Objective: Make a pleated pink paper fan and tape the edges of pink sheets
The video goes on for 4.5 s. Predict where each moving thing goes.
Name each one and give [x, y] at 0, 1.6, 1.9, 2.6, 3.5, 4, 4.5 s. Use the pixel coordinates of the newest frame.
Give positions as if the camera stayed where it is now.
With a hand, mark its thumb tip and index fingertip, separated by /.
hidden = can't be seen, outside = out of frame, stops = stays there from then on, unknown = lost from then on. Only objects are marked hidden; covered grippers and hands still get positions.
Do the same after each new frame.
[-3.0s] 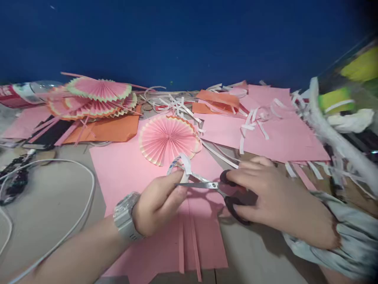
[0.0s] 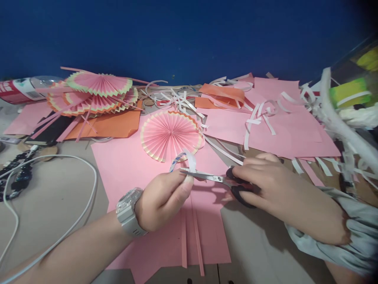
black-handled scissors: [223, 180] hidden [251, 169] [221, 190] [228, 171] [265, 137] [267, 137]
roll of double-sided tape: [181, 166] [181, 169] [152, 159] [124, 157] stops
cut piece of white tape: hidden [193, 182] hidden hidden [145, 146] [182, 182] [203, 204]
left hand: [191, 180]/[186, 199] [194, 183]/[189, 202] [166, 179]/[148, 201] [172, 188]/[178, 148] [150, 149]/[154, 146] [190, 174]/[191, 176] [207, 204]/[202, 221]

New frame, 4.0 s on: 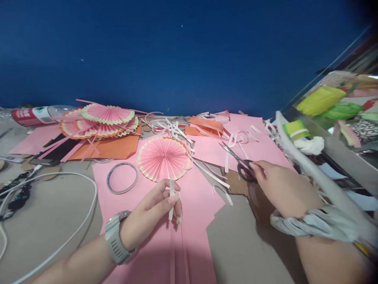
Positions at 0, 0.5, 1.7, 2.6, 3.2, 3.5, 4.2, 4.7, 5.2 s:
cut piece of white tape: [172, 199] [189, 220] [193, 271] [244, 222] [210, 222] [195, 217] [196, 207] [202, 202] [202, 219]
narrow pink paper strip: [185, 252] [185, 252] hidden hidden [201, 204] [199, 201] [181, 242] [184, 217] [187, 197]
left hand: [178, 192]/[180, 194] [193, 221]/[189, 237] unknown
right hand: [254, 167]/[256, 172] [192, 210]/[192, 215] [189, 240]/[195, 236] [245, 188]/[245, 195] [217, 199]/[221, 205] [209, 198]/[205, 206] [206, 195]/[203, 203] [209, 192]/[211, 203] [213, 195]/[216, 211]

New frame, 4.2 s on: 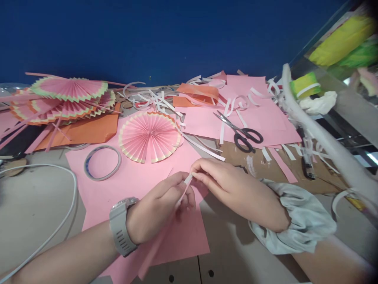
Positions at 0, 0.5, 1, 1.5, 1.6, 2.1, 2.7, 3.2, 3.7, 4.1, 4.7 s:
cut piece of white tape: [185, 186] [192, 180] [190, 200] [190, 182] [191, 182] [190, 223] [183, 193] [183, 191] stops
narrow pink paper strip: [168, 225] [171, 198] [173, 177] [174, 184] [176, 184] [177, 177] [185, 171] [187, 169] hidden hidden hidden
left hand: [187, 182]/[193, 198] [192, 184]/[192, 198] [191, 179]/[193, 186] [195, 189]/[181, 198] [195, 188]/[179, 198] [179, 171]/[187, 179] [185, 182]/[199, 189] [183, 184]/[198, 176] [184, 182]/[195, 194] [184, 183]/[198, 192] [185, 183]/[192, 198]
right hand: [196, 172]/[194, 180] [199, 168]/[202, 180] [202, 171]/[206, 188] [192, 174]/[195, 179] [189, 178]/[194, 179] [196, 192]/[205, 198] [194, 171]/[193, 180] [195, 170]/[196, 184] [195, 169]/[194, 182] [195, 170]/[194, 182] [191, 169]/[200, 182]

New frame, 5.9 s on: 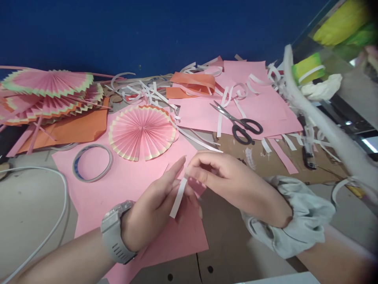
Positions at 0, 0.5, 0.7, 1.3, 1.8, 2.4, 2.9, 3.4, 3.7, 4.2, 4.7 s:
cut piece of white tape: [178, 197] [188, 182] [189, 177] [190, 171] [189, 171] [192, 173] [192, 173] [192, 174] [194, 173] [207, 173] [190, 184]
narrow pink paper strip: [184, 180] [191, 172] [191, 174] [189, 176] [188, 175] [190, 178] [189, 179] [189, 179] [191, 179] [193, 182] [187, 189]
left hand: [184, 183]/[188, 158] [181, 181]/[188, 191] [189, 188]/[191, 200] [184, 180]/[178, 199] [182, 182]/[175, 198] [186, 182]/[179, 199] [185, 183]/[178, 199] [186, 182]/[180, 199] [188, 183]/[182, 200] [191, 182]/[180, 189] [194, 187]/[195, 208]
right hand: [188, 165]/[195, 182] [197, 156]/[203, 166] [198, 154]/[204, 165] [200, 151]/[206, 163] [197, 155]/[206, 167] [197, 154]/[207, 170] [197, 153]/[208, 169] [197, 158]/[208, 173] [198, 157]/[213, 173] [218, 147]/[227, 165] [185, 170]/[198, 185]

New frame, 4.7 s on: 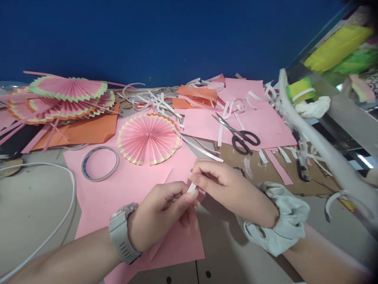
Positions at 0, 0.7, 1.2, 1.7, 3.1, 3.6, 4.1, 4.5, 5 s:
cut piece of white tape: [193, 187] [205, 172] [196, 172] [191, 171] [181, 172] [240, 122] hidden hidden hidden
narrow pink paper strip: [190, 192] [195, 186] [191, 178] [187, 179] [180, 175] [190, 166] [189, 159] [193, 162] [181, 230]
left hand: [197, 190]/[197, 210] [194, 187]/[200, 210] [194, 186]/[198, 204] [192, 176]/[199, 189] [181, 183]/[182, 198] [185, 182]/[198, 179] [183, 174]/[193, 174] [189, 180]/[192, 195] [135, 169]/[138, 149]
right hand: [188, 174]/[200, 188] [215, 148]/[227, 161] [180, 180]/[190, 182] [195, 151]/[197, 171] [192, 173]/[181, 171] [245, 123]/[240, 128] [199, 157]/[194, 163] [202, 148]/[201, 158] [168, 204]/[156, 208]

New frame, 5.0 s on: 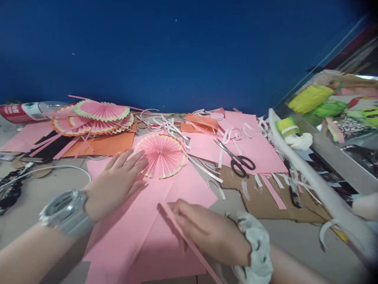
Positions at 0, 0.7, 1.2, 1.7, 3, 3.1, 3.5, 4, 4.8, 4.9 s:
narrow pink paper strip: [188, 239] [200, 202] [200, 211] [189, 206] [187, 205] [188, 205] [187, 205] stops
pleated pink paper fan: [160, 155] [172, 200] stops
left hand: [148, 182]/[152, 164] [162, 253]/[173, 215] [173, 259]/[184, 210] [174, 261]/[186, 208] [176, 251]/[188, 214] [175, 249]/[187, 215] [174, 245]/[186, 215] [174, 244]/[185, 215] [175, 248]/[180, 208] [175, 247]/[181, 208]
right hand: [178, 214]/[166, 218] [206, 199]/[205, 203] [221, 222]/[204, 216] [207, 216]/[194, 213] [203, 209]/[195, 219] [202, 208]/[195, 219] [200, 209]/[195, 219] [200, 211]/[192, 218] [199, 210]/[189, 210] [200, 211]/[188, 210]

